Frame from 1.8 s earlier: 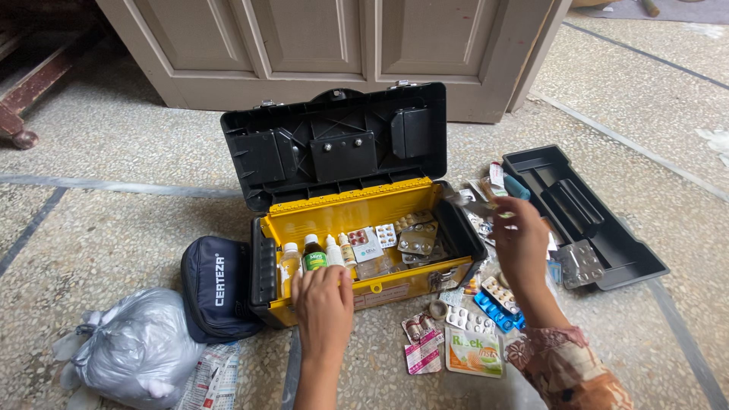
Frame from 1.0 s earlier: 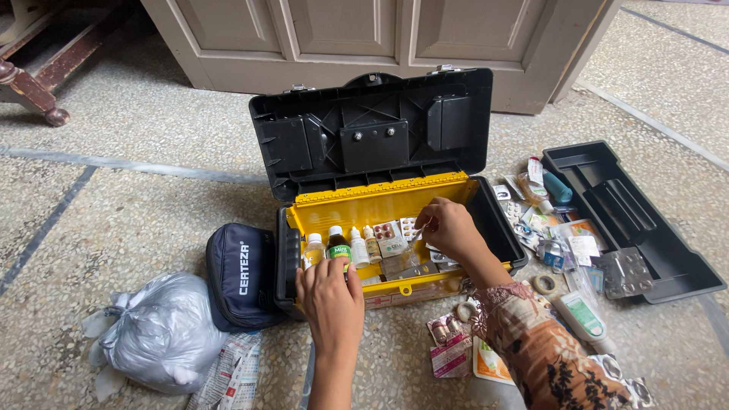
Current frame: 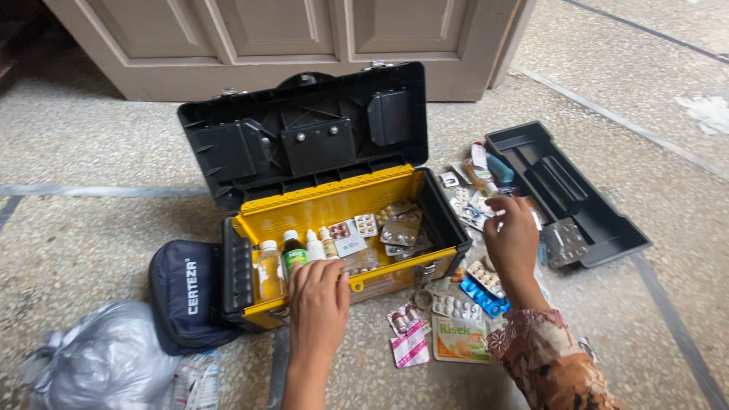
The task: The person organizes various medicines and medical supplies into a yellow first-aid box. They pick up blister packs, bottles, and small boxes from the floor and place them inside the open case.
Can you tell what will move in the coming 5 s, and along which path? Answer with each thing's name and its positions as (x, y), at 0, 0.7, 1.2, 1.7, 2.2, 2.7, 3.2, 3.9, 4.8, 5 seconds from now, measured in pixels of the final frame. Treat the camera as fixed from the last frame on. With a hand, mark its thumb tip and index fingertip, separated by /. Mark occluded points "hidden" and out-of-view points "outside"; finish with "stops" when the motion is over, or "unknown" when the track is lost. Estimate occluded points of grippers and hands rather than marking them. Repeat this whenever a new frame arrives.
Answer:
small blue blister piece: (499, 231) (498, 231) (419, 217) (382, 241) hidden hidden hidden hidden hidden hidden
small clear blister piece: hidden hidden hidden hidden hidden (486, 233) (487, 234) (406, 231) hidden hidden
right hand: (492, 220)/(489, 205) (500, 233)/(505, 229) (429, 216)/(425, 211) (386, 228)/(384, 229) (398, 221)/(388, 224) (438, 241)/(430, 232) (482, 239)/(491, 227) (414, 242)/(411, 225) (421, 220)/(423, 200) (497, 216)/(495, 191)

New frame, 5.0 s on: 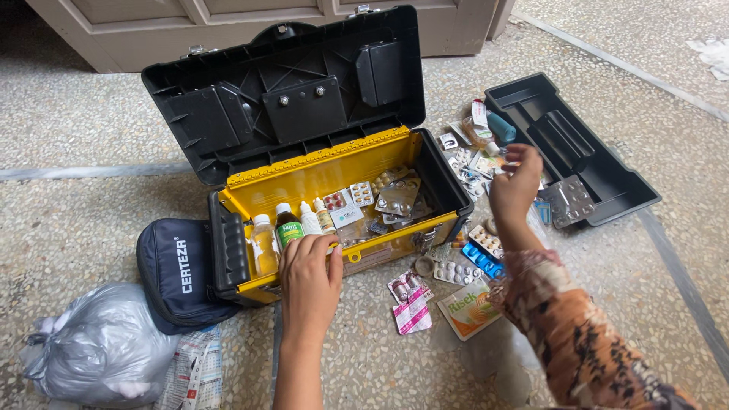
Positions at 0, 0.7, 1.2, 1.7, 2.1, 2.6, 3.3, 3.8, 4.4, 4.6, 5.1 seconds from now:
small blue blister pack: hidden (479, 157) (403, 199) hidden hidden hidden hidden hidden hidden hidden hidden
long silver strip of white pills: hidden (465, 173) (465, 173) (465, 173) (465, 173) (465, 173) (465, 173) (467, 173) (380, 173) (379, 179) (374, 179)
right hand: (499, 179)/(496, 152) (483, 172)/(483, 163) (413, 195)/(407, 186) (402, 232)/(398, 229) (403, 232)/(394, 230) (458, 149)/(456, 142) (465, 198)/(476, 181) (483, 175)/(486, 179) (404, 167)/(404, 165) (396, 167)/(397, 171) (402, 172)/(404, 170)

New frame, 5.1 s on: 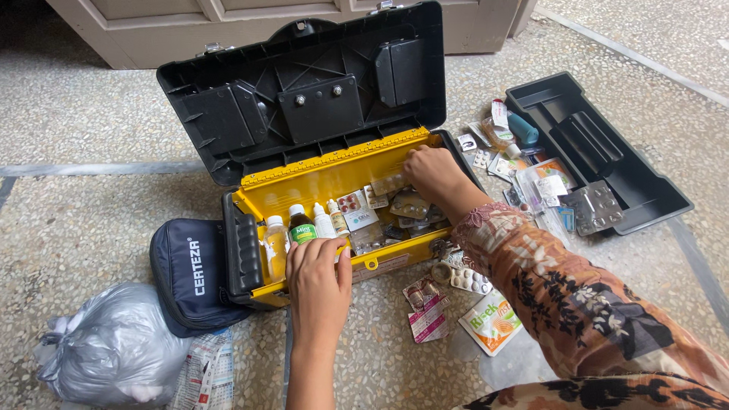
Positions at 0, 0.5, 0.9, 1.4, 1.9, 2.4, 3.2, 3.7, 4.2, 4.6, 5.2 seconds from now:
long silver strip of white pills: (390, 183) (395, 185) (407, 182) stops
blister strip of brown pills: (501, 248) (501, 248) (501, 248) (500, 245) (527, 182) (452, 172) (439, 177) (407, 196) (419, 194) stops
left hand: (347, 251)/(342, 242) (347, 252)/(342, 244) (342, 252)/(337, 245) (340, 253)/(336, 246) (361, 278)/(338, 261) (350, 272)/(336, 266) (353, 270)/(335, 263) (352, 277)/(336, 267) (383, 260)/(353, 249) (387, 247)/(367, 226) (384, 245)/(361, 229)
right hand: (417, 175)/(419, 173) (413, 180)/(406, 175) (528, 197)/(530, 184) (500, 257)/(504, 248) (537, 193)/(538, 192) (458, 172)/(464, 171) (444, 180)/(443, 174) (415, 191)/(415, 194) (428, 178)/(422, 173) (477, 248)/(477, 232) (481, 242)/(491, 244)

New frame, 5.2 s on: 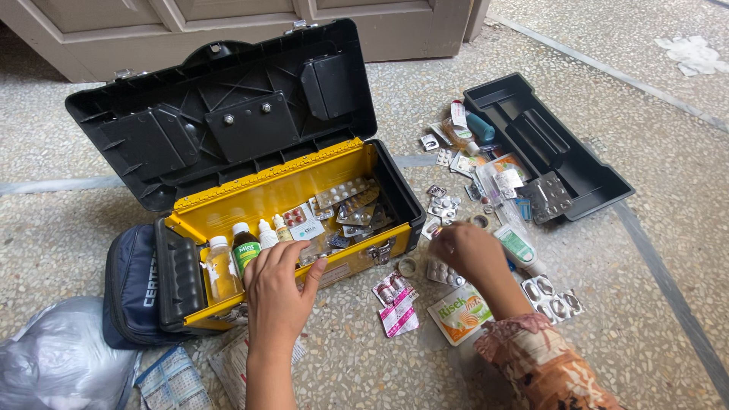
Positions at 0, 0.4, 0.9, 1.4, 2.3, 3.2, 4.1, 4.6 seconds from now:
small silver blister pack: (437, 243) (419, 175) (358, 185) stops
pink and white blister pack: (398, 317) (398, 317) (398, 317) (398, 317) (395, 321) (361, 253) (338, 192) (340, 196)
right hand: (437, 243)/(447, 244) (428, 172)/(434, 165) (359, 182)/(356, 177) (358, 174)/(347, 170) (397, 320)/(379, 287) (379, 253)/(381, 243) (359, 186)/(340, 183) (355, 189)/(334, 188)

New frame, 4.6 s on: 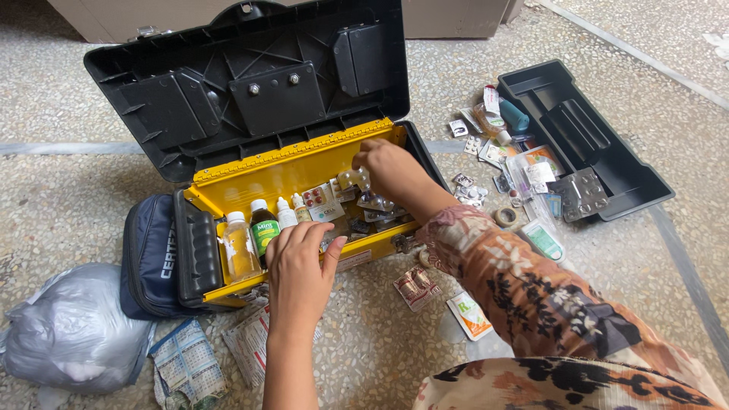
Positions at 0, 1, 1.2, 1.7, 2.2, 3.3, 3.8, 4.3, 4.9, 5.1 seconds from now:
pink blister pack of large capsules: (417, 287) (406, 294) (404, 293) (407, 285) (380, 175) (382, 177) (380, 186) (384, 187) (392, 184) (392, 184)
left hand: (343, 237)/(328, 225) (350, 239)/(334, 227) (350, 240)/(333, 228) (349, 239)/(334, 228) (350, 239)/(335, 228) (351, 238)/(336, 227) (349, 237)/(334, 226) (350, 240)/(334, 228) (385, 247)/(367, 218) (385, 248)/(370, 226)
right hand: (377, 171)/(355, 168) (409, 314)/(400, 274) (405, 310)/(399, 272) (416, 292)/(401, 277) (391, 167)/(382, 158) (389, 160)/(387, 162) (385, 185)/(390, 185) (385, 165)/(385, 162) (489, 193)/(484, 183) (466, 218)/(473, 191)

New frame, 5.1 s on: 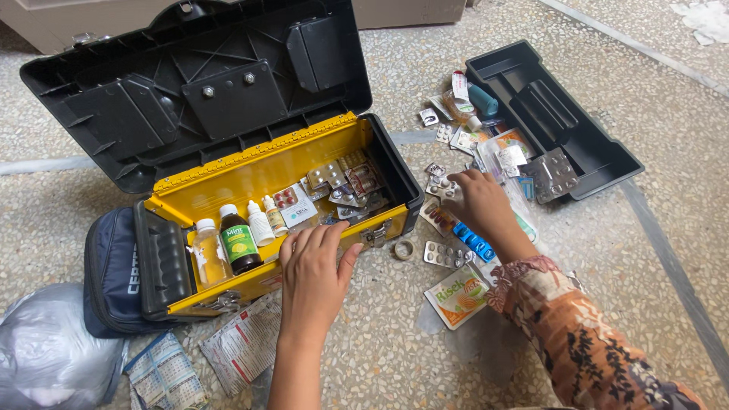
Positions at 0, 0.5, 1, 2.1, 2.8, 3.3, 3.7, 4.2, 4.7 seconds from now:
silver blister pack of round pills: (441, 188) (443, 180) (438, 169) (319, 220) stops
small silver blister pieces: (435, 171) (435, 171) (435, 171) (435, 171) (435, 171) (435, 174) (442, 158) (399, 147) (359, 188)
left hand: (359, 244)/(343, 223) (360, 242)/(343, 225) (360, 242)/(343, 224) (299, 230)/(284, 220) (320, 235)/(304, 217) stops
right hand: (444, 207)/(449, 180) (449, 199)/(454, 197) (462, 187)/(460, 182) (338, 199)/(333, 194) (450, 170)/(453, 145) (447, 177)/(442, 166) (448, 162)/(446, 147) (410, 155)/(403, 142) (370, 190)/(368, 187)

